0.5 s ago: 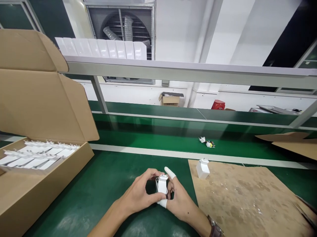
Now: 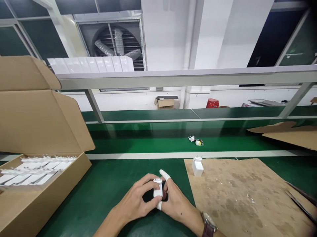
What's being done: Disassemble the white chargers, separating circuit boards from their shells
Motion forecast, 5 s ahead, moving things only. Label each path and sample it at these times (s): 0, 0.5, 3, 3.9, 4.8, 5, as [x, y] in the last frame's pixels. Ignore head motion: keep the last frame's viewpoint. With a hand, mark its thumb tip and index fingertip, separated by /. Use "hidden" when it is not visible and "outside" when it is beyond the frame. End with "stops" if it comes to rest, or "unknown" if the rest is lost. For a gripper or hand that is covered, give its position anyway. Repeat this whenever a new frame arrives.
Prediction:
white charger: [158, 189] [167, 178] hidden hidden hidden hidden
left hand: [157, 196]/[159, 193] [168, 185]/[165, 182] [39, 211]/[32, 213] [133, 165]/[136, 160] unknown
right hand: [157, 203]/[160, 172] [204, 161]/[202, 148] unknown

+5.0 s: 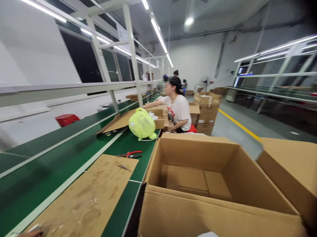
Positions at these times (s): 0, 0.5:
large empty cardboard box: [202, 180] [204, 186]

